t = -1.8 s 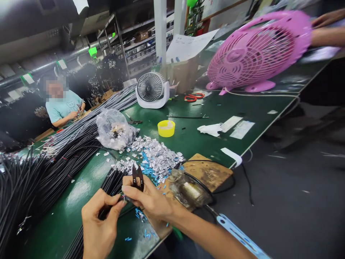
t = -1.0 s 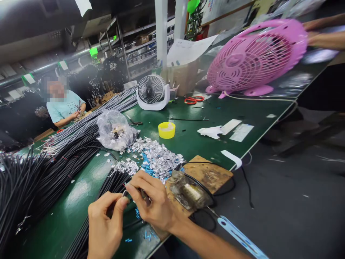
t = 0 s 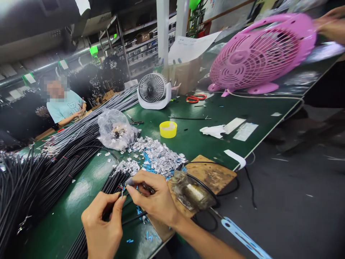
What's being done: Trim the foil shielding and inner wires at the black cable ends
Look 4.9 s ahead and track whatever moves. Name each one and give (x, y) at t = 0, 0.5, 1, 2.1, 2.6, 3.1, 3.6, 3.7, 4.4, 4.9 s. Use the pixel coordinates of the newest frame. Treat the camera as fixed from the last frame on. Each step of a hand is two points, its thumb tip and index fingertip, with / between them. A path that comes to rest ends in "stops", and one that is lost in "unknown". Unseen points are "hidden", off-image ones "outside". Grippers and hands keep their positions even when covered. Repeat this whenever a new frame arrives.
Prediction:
black thread snips: (148, 189) (141, 175) (147, 179) (162, 166) (149, 176) (137, 190) (138, 195) (138, 195) (136, 193) (136, 193)
black cable with stripped end: (112, 205) (115, 205) (111, 202) (128, 198) hidden hidden hidden hidden hidden hidden
black cable with stripped end: hidden hidden hidden hidden (117, 190) (111, 195) (108, 199) (107, 197) stops
left hand: (121, 197)/(123, 203) (122, 197)/(128, 204) (119, 194)/(124, 201) (130, 195)/(127, 186) (119, 188)/(119, 183) (114, 192)/(117, 187) (115, 189)/(117, 194) (113, 189)/(115, 191) (112, 190)/(118, 206) (113, 191)/(119, 195)
right hand: (129, 181)/(131, 195) (131, 187)/(135, 192) (127, 189)/(125, 191) (143, 168)/(143, 175) (135, 178)/(131, 184) (127, 186)/(115, 184) (126, 192)/(111, 185) (126, 193)/(111, 183) (122, 188)/(113, 188) (121, 187)/(115, 188)

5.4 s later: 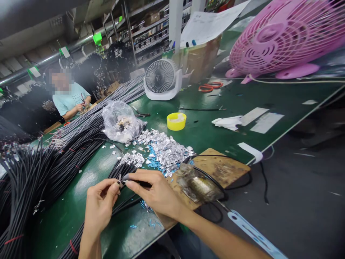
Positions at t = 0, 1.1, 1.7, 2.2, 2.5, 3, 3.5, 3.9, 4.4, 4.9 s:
black thread snips: (142, 184) (166, 249) outside (154, 192) (143, 181) (144, 189) (141, 186) (136, 170) (133, 168) (148, 160)
black cable with stripped end: (112, 187) (146, 241) (146, 249) (130, 198) (128, 198) (118, 196) (114, 190) (112, 182) stops
left hand: (119, 183)/(121, 185) (157, 256)/(160, 242) (146, 255)/outside (135, 198)/(140, 209) (134, 197)/(134, 211) (125, 197)/(128, 192) (115, 189)/(119, 189) (120, 178)/(122, 174) (117, 172)/(121, 179) (122, 174)/(125, 177)
right hand: (127, 178)/(125, 181) (166, 258)/outside outside (135, 186)/(145, 199) (126, 184)/(136, 194) (126, 189)/(120, 195) (120, 187)/(116, 190) (119, 177)/(120, 181) (123, 174)/(115, 172) (131, 159)/(128, 161)

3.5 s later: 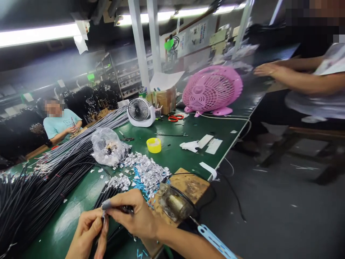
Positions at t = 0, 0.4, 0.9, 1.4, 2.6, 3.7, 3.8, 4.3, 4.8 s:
black thread snips: (126, 209) (121, 193) (119, 191) (132, 182) (122, 200) (125, 203) (125, 204) (121, 201) (136, 190)
black cable with stripped end: (101, 218) (99, 209) (101, 209) (100, 207) (92, 220) (93, 217) (93, 218) (99, 218) (97, 221)
left hand: (102, 218)/(107, 218) (107, 204)/(109, 200) (105, 196)/(108, 205) (109, 198)/(112, 203) (99, 210)/(101, 221) (99, 213)/(102, 213) (99, 212)/(104, 216) (107, 213)/(110, 219) (106, 213)/(112, 227)
right hand: (106, 211)/(102, 215) (105, 201)/(106, 205) (110, 198)/(102, 197) (117, 182)/(115, 185) (105, 200)/(108, 204) (111, 198)/(111, 212) (111, 198)/(112, 214) (106, 198)/(117, 210) (120, 186)/(121, 199)

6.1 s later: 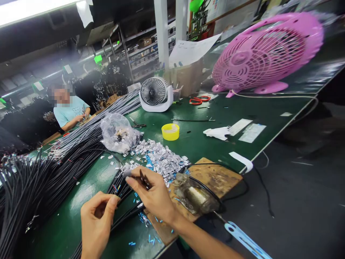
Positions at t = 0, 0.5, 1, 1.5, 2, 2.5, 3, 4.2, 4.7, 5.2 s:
black thread snips: (145, 181) (142, 189) (138, 214) (141, 189) (140, 189) (136, 196) (138, 177) (138, 192) (139, 192) (139, 185)
left hand: (116, 196)/(121, 203) (119, 197)/(123, 204) (116, 192)/(121, 209) (116, 193)/(120, 203) (120, 194)/(125, 204) (115, 194)/(117, 205) (115, 199)/(116, 212) (109, 196)/(111, 202) (110, 197)/(116, 202) (117, 197)/(117, 204)
right hand: (128, 175)/(127, 183) (125, 184)/(126, 196) (122, 198)/(119, 203) (125, 184)/(134, 203) (126, 185)/(132, 201) (123, 189)/(121, 196) (125, 184)/(132, 198) (119, 185)/(119, 198) (120, 186)/(121, 199) (122, 187)/(127, 195)

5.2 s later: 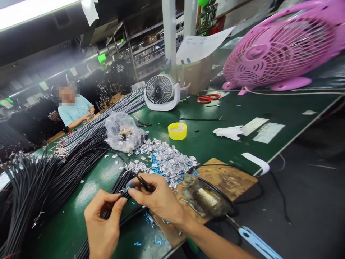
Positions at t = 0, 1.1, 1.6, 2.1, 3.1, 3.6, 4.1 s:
black thread snips: (146, 184) (143, 187) (143, 189) (140, 193) (158, 180) (144, 200) (150, 204)
left hand: (122, 197)/(122, 203) (126, 193)/(130, 198) (125, 191)/(128, 200) (124, 191)/(129, 199) (122, 196)/(122, 210) (125, 198)/(129, 209) (130, 200)/(126, 215)
right hand: (128, 186)/(132, 195) (132, 184)/(132, 193) (128, 183)/(124, 193) (128, 186)/(127, 195) (136, 172)/(145, 186) (129, 195)/(133, 206) (137, 188)/(140, 203)

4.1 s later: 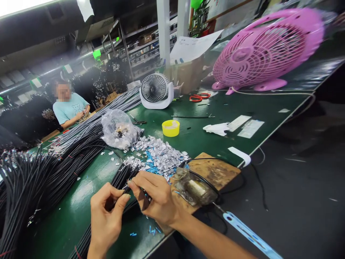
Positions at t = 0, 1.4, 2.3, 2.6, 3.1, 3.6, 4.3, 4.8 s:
black thread snips: (145, 195) (141, 171) (152, 176) (152, 177) (149, 185) (150, 187) (153, 180) (196, 219)
black cable with stripped end: (118, 196) (117, 195) (117, 192) (118, 191) (116, 191) (119, 190) (119, 191) (126, 192)
left hand: (126, 193)/(123, 207) (123, 188)/(127, 206) (124, 187)/(127, 201) (121, 186)/(126, 199) (120, 185)/(125, 201) (124, 184)/(127, 200) (124, 184)/(127, 191) (127, 189)/(129, 189)
right hand: (134, 181)/(136, 195) (129, 181)/(137, 187) (126, 180)/(125, 180) (128, 179)/(128, 175) (126, 183)/(120, 171) (130, 180)/(123, 173) (130, 177)/(127, 172) (167, 202)/(157, 198)

